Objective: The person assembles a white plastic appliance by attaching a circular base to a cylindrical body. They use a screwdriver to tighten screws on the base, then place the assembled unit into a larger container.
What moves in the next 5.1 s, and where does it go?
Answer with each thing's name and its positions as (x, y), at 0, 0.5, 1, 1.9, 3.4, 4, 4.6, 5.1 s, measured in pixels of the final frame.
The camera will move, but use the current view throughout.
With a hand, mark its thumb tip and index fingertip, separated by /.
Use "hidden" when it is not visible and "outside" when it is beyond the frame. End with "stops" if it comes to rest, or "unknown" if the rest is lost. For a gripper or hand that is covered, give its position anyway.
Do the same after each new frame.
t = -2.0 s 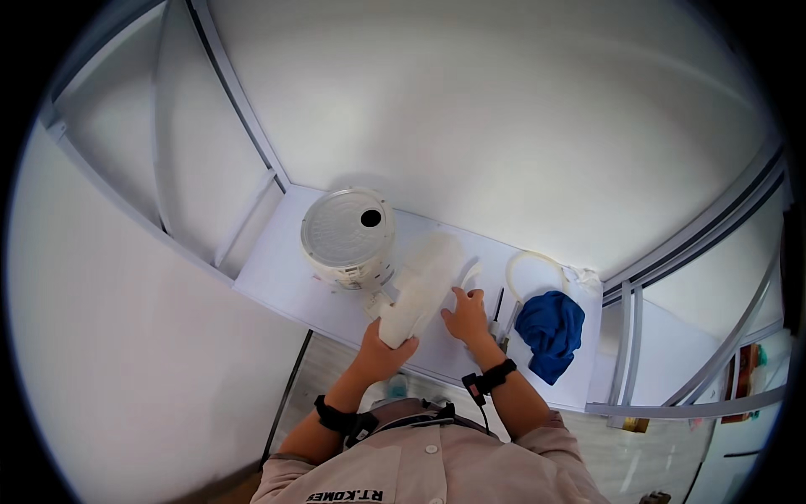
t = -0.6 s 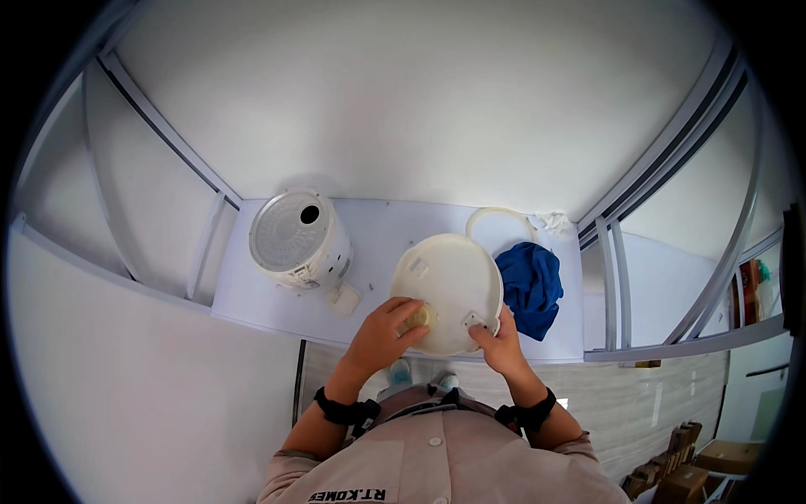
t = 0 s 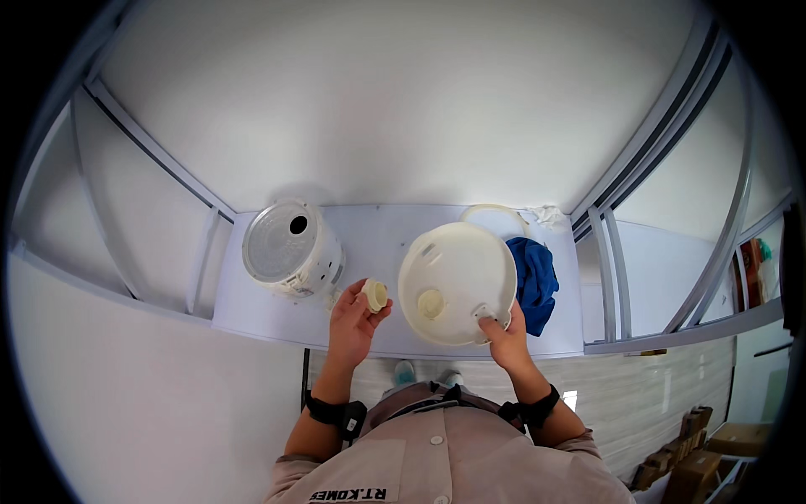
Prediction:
round white plastic lid: (457, 283) (462, 278) (463, 280) (462, 281) (372, 314) (401, 317) (469, 310) (468, 314)
small yellowish plastic cap: (374, 296) (384, 311) (387, 312) (396, 329) hidden hidden hidden hidden
left hand: (361, 294)/(370, 280) (390, 320)/(382, 299) (398, 321)/(385, 306) (395, 322)/(390, 317) (372, 314)/(402, 295) (411, 319)/(404, 288) (419, 307)/(400, 275) (428, 308)/(411, 288)
right hand: (481, 322)/(486, 287) (485, 317)/(490, 283) (487, 318)/(492, 285) (486, 319)/(490, 286) (419, 323)/(437, 285) (422, 319)/(422, 285) (498, 303)/(472, 280) (522, 288)/(488, 273)

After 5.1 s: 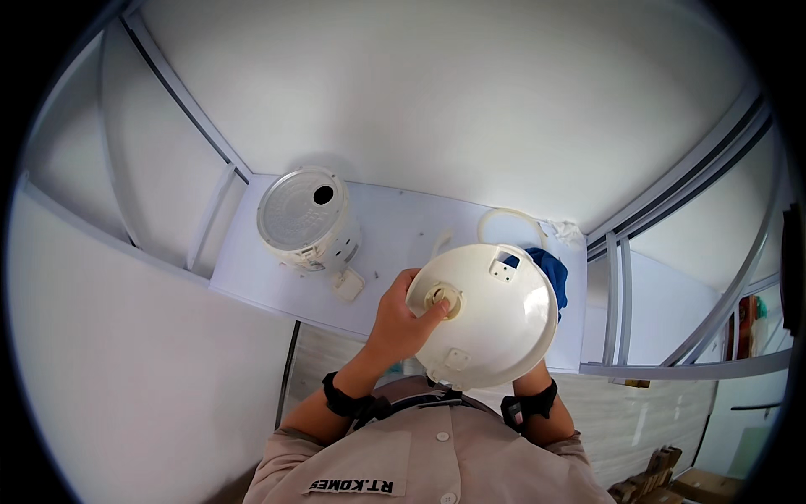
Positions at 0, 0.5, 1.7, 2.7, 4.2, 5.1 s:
round white plastic lid: (482, 315) (472, 305) (475, 311) (430, 277) (404, 266) (404, 266)
white cylindrical appliance body: (309, 219) (309, 219) (309, 219) (309, 219) (309, 219) (293, 223)
large gray-handled screwdriver: (479, 264) (479, 264) (479, 264) (479, 264) (474, 287) (482, 292)
left hand: (447, 303)/(431, 279) (435, 294)/(424, 275) (434, 317)/(436, 286) (389, 299)/(385, 289) (378, 298)/(359, 284) (334, 270)/(331, 264)
right hand: (537, 298)/(506, 277) (518, 303)/(517, 281) (523, 303)/(520, 283) (456, 303)/(442, 290) (470, 307)/(479, 286) (503, 302)/(532, 285)

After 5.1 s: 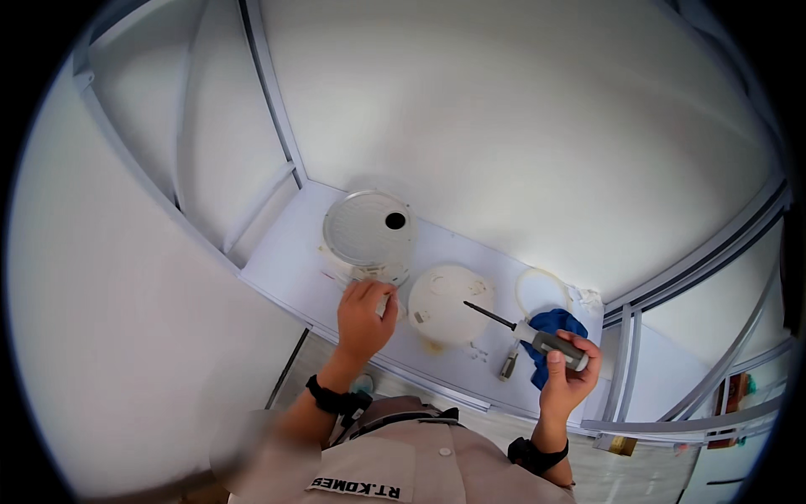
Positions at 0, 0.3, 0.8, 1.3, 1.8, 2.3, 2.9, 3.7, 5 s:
large gray-handled screwdriver: (535, 338) (475, 304) (406, 288) (403, 278) (402, 275) (369, 256) (382, 245) (374, 227) (333, 229)
left hand: (394, 294)/(394, 287) (386, 278)/(382, 266) (369, 287)/(369, 275) (370, 289)/(371, 274) (371, 291)/(373, 276) (371, 295)/(371, 280) (378, 291)/(377, 274) (373, 286)/(382, 266) (348, 289)/(360, 274)
right hand: (550, 349)/(575, 337) (484, 323)/(524, 306) (409, 298)/(446, 279) (399, 281)/(438, 264) (392, 274)/(430, 259) (340, 252)/(373, 221) (364, 237)/(388, 206) (365, 229)/(368, 185) (327, 240)/(323, 193)

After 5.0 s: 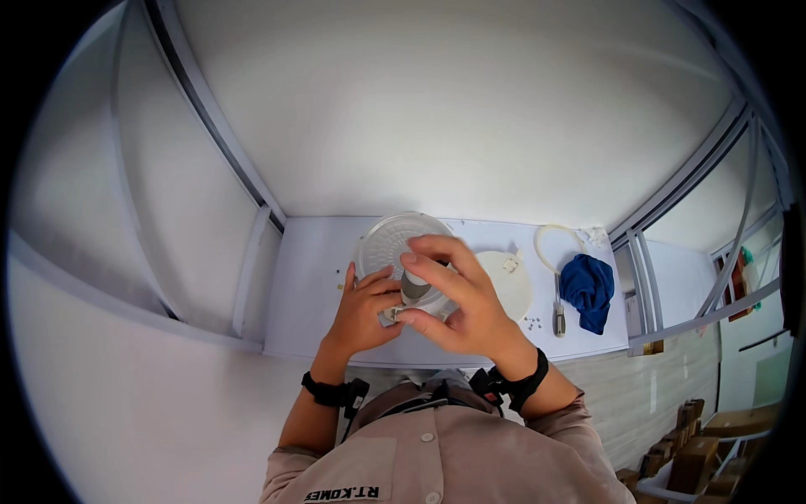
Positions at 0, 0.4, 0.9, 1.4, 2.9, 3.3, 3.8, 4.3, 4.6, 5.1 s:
large gray-handled screwdriver: (416, 282) (416, 274) (419, 286) (419, 261) (417, 261) (416, 263) (409, 255) (415, 251) (417, 259) (408, 252)
left hand: (400, 322)/(406, 302) (404, 325)/(406, 305) (414, 314)/(410, 299) (409, 297)/(403, 290) (406, 297)/(404, 289) (412, 295)/(402, 282) (401, 292)/(398, 280) (405, 296)/(407, 286) stops
right hand: (408, 296)/(403, 250) (413, 291)/(401, 252) (413, 300)/(411, 258) (409, 279)/(416, 227) (408, 286)/(408, 234) (408, 285)/(415, 220) (411, 276)/(408, 219) (410, 274)/(410, 213) (407, 272)/(415, 211) (393, 271)/(401, 206)

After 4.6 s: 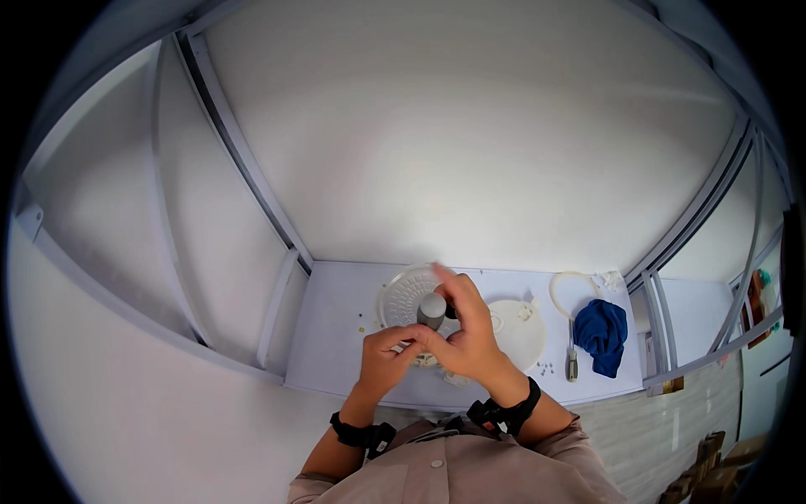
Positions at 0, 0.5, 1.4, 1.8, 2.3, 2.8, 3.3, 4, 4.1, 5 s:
white cylindrical appliance body: (426, 311) (423, 312) (426, 313) (426, 313) (426, 313) (415, 317) (405, 319) stops
large gray-handled screwdriver: (431, 311) (422, 305) (456, 304) (499, 300) (511, 302) (511, 302) (492, 305) (482, 306) (478, 306) (487, 317)
left hand: (423, 341)/(419, 335) (421, 341)/(419, 334) (418, 350)/(419, 338) (417, 339)/(419, 331) (428, 353)/(429, 347) (397, 355)/(403, 352) (374, 352)/(384, 347) (443, 346)/(442, 338) (443, 348)/(441, 338) (438, 354)/(440, 342)
right hand: (421, 323)/(430, 268) (408, 322)/(416, 265) (447, 316)/(469, 261) (493, 305)/(528, 263) (508, 304)/(545, 268) (512, 303)/(549, 268) (490, 310)/(524, 267) (474, 311)/(504, 269) (468, 314)/(501, 272) (455, 322)/(516, 299)

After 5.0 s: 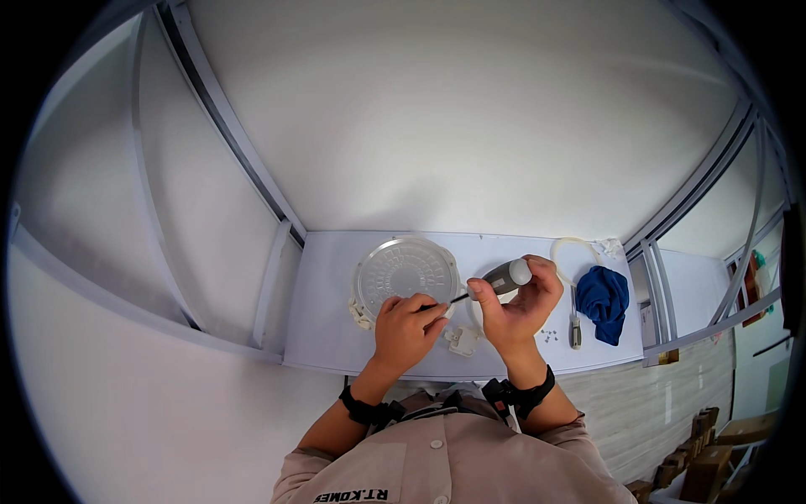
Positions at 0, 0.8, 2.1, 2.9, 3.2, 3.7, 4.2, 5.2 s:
large gray-handled screwdriver: (497, 280) (495, 280) (470, 275) (477, 278) (472, 276) (472, 278) (476, 289) (459, 315)
left hand: (443, 321)/(444, 309) (443, 322)/(444, 308) (410, 338)/(395, 285) (422, 328)/(412, 297) (451, 320)/(445, 303) (447, 314)/(442, 306) (443, 321)/(444, 304) (425, 335)/(426, 329)
right hand: (462, 286)/(527, 261) (469, 283)/(526, 254) (451, 291)/(475, 243) (465, 284)/(480, 253) (468, 283)/(476, 242) (460, 288)/(472, 250) (469, 294)/(476, 265) (448, 326)/(452, 297)

